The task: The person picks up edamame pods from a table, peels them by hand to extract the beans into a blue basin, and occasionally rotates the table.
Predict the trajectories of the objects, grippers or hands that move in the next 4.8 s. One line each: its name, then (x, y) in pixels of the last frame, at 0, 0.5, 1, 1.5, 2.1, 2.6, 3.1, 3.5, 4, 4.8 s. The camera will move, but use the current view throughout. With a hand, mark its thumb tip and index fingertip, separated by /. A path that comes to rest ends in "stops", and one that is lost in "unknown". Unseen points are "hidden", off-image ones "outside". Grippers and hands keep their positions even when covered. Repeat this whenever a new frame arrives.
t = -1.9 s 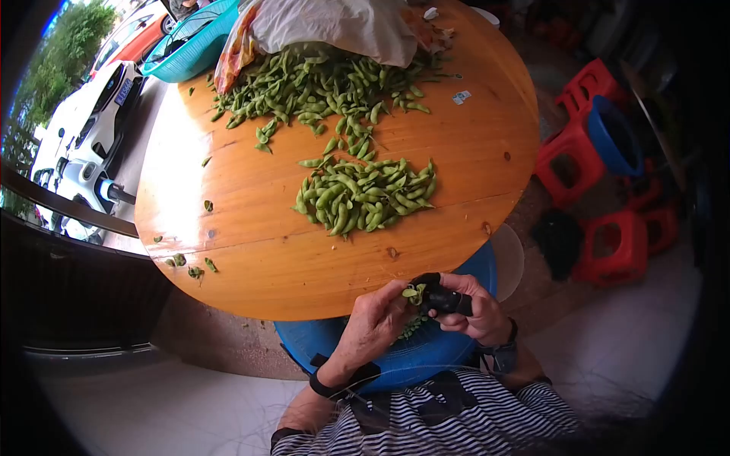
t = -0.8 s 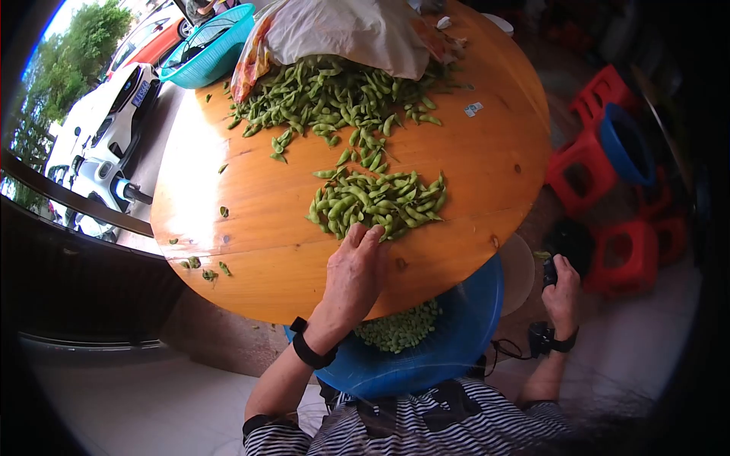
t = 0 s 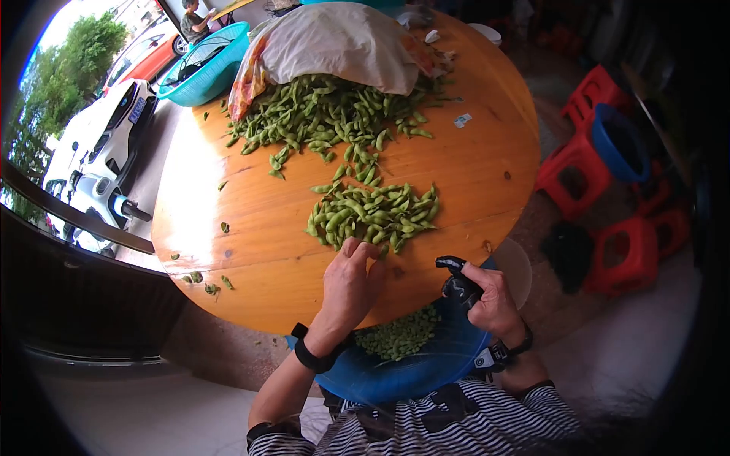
green edamame pod: hidden (409, 283) (417, 282) (416, 279) (399, 272) (406, 276) (510, 258) hidden hidden hidden
left hand: (378, 263)/(378, 254) (403, 295)/(401, 290) (408, 292)/(407, 292) (418, 283)/(412, 266) (397, 278)/(409, 259) (404, 290)/(418, 266) (409, 299)/(415, 252) (448, 290)/(453, 258) (461, 305)/(468, 277) (400, 259)/(392, 253)
right hand: (473, 293)/(449, 273) (441, 304)/(417, 298) (441, 302)/(419, 290) (438, 295)/(416, 280) (428, 306)/(418, 280) (437, 299)/(424, 277) (529, 266)/(514, 262) (533, 282)/(531, 260) (548, 261)/(553, 249) (558, 268)/(562, 251)

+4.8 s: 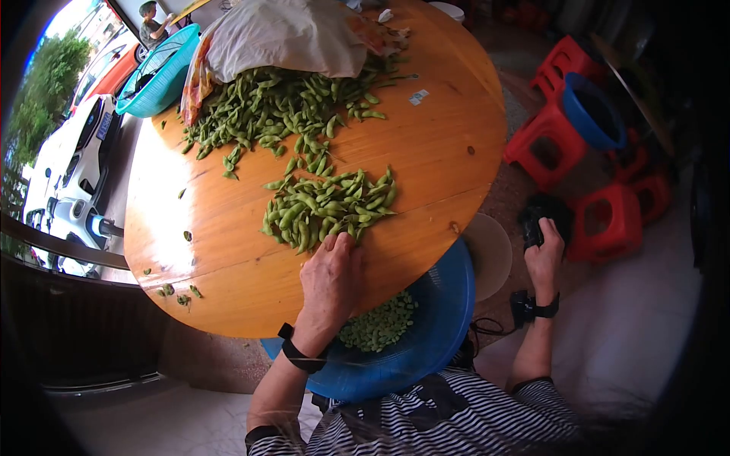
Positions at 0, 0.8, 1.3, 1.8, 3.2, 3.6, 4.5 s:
green edamame pod: hidden hidden hidden hidden hidden (364, 267) (374, 288)
left hand: (359, 250)/(350, 245) (395, 281)/(395, 264) (414, 253)/(423, 244) (442, 289)/(439, 285) (358, 245)/(357, 234) (360, 271)/(360, 272) (369, 291)/(367, 286)
right hand: (536, 244)/(539, 226) (523, 265)/(515, 241) (516, 257)/(508, 238) (520, 258)/(512, 241) (511, 252)/(498, 226) (413, 292)/(382, 270) (404, 304)/(377, 294)

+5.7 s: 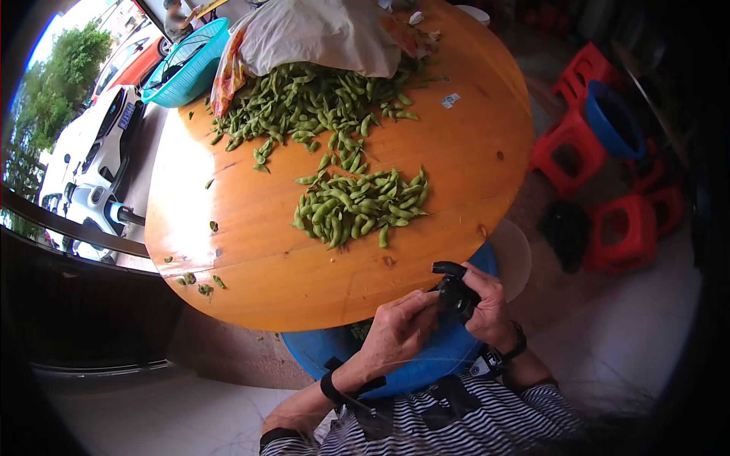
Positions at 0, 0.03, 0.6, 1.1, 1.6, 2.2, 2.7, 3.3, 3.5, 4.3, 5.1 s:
green edamame pod: (383, 237) (383, 237) (394, 243) (403, 277) (410, 282) (413, 274) (410, 277) (411, 280) (413, 290) (419, 281) (423, 289)
left hand: (430, 309)/(433, 295) (435, 301)/(437, 285) (390, 255)/(389, 246) (402, 289)/(402, 291) (404, 290)/(406, 295) (412, 292)/(406, 289) (407, 293)/(416, 290) (414, 290)/(422, 290) (405, 292)/(415, 303) (418, 301)/(417, 310) (417, 302)/(418, 311)
right hand: (455, 298)/(447, 275) (461, 287)/(455, 264) (510, 271)/(497, 243) (436, 307)/(416, 302) (440, 294)/(415, 287) (439, 307)/(417, 288) (440, 316)/(422, 298) (448, 304)/(435, 287) (455, 290)/(425, 298) (440, 302)/(429, 283) (446, 300)/(425, 276)

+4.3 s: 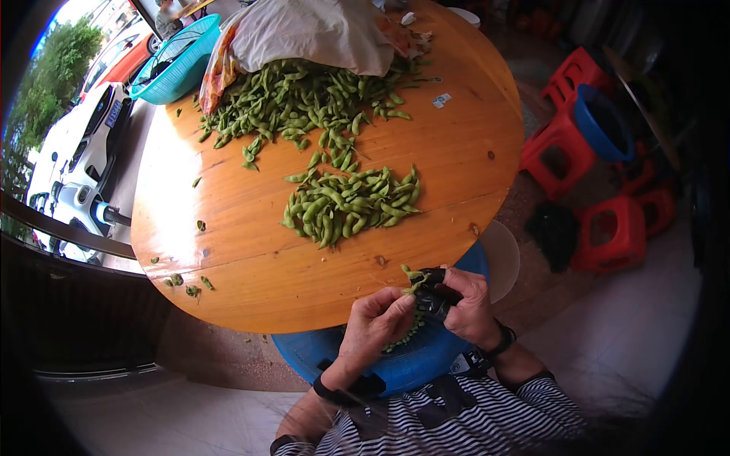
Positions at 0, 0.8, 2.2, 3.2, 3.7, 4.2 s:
green edamame pod: (413, 279) (417, 288) (424, 294) (414, 300) stops
left hand: (413, 300)/(412, 308) (412, 301)/(412, 310) (420, 305)/(417, 291) (415, 306)/(409, 303) (420, 302)/(418, 301) (417, 300)/(416, 297)
right hand: (434, 300)/(423, 281) (440, 298)/(419, 275) (453, 312)/(441, 278) (460, 320)/(442, 297) (458, 325)/(441, 305) (457, 320)/(435, 300)

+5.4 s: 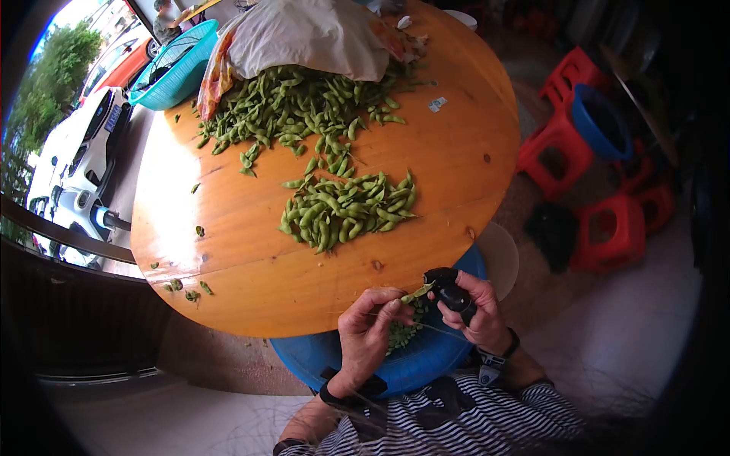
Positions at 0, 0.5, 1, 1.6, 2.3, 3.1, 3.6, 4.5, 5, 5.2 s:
left hand: (399, 302)/(405, 296) (409, 307)/(412, 303) (413, 319)/(415, 302) (411, 315)/(416, 311) (379, 240)/(390, 222) (401, 293)/(399, 292) (404, 297)/(399, 294) (406, 290)/(401, 287) (403, 287)/(414, 292) (410, 293)/(420, 288)
right hand: (451, 300)/(431, 290) (432, 305)/(419, 281) (446, 326)/(428, 300) (442, 313)/(430, 294) (541, 253)/(541, 238) (444, 309)/(413, 297) (443, 315)/(416, 299) (443, 315)/(423, 289) (441, 322)/(427, 293) (441, 322)/(427, 294)

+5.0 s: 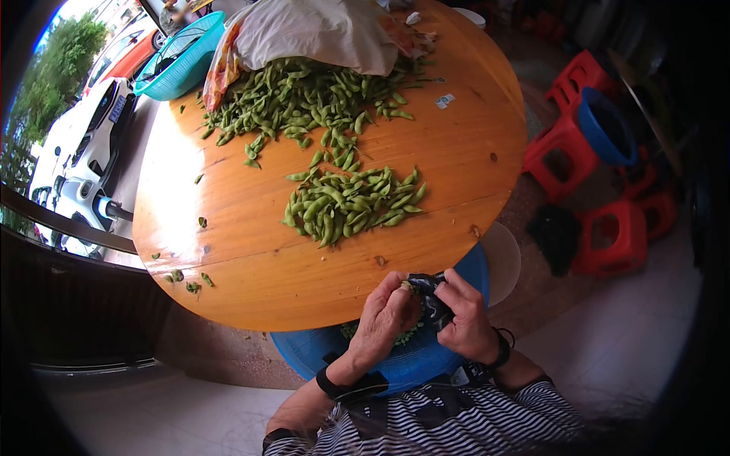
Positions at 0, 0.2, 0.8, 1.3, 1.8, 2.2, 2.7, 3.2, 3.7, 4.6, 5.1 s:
green edamame pod: hidden hidden hidden (414, 249) (405, 286) (412, 293) (409, 297) (411, 290) (412, 288) hidden hidden
left hand: (406, 284)/(417, 289) (413, 290)/(423, 286) (390, 233)/(392, 224) (404, 260)/(401, 255) (397, 301)/(395, 297) (405, 306)/(400, 300) (419, 302)/(411, 290) (405, 292)/(415, 274) (413, 292)/(420, 269) (389, 220)/(388, 209) (405, 269)/(407, 273)
right hand: (443, 320)/(430, 291) (443, 321)/(431, 291) (545, 267)/(535, 243) (484, 293)/(458, 267) (436, 310)/(407, 298) (438, 299)/(413, 297) (446, 321)/(417, 297) (443, 319)/(425, 290) (444, 314)/(431, 290) (544, 271)/(536, 240) (451, 288)/(424, 277)

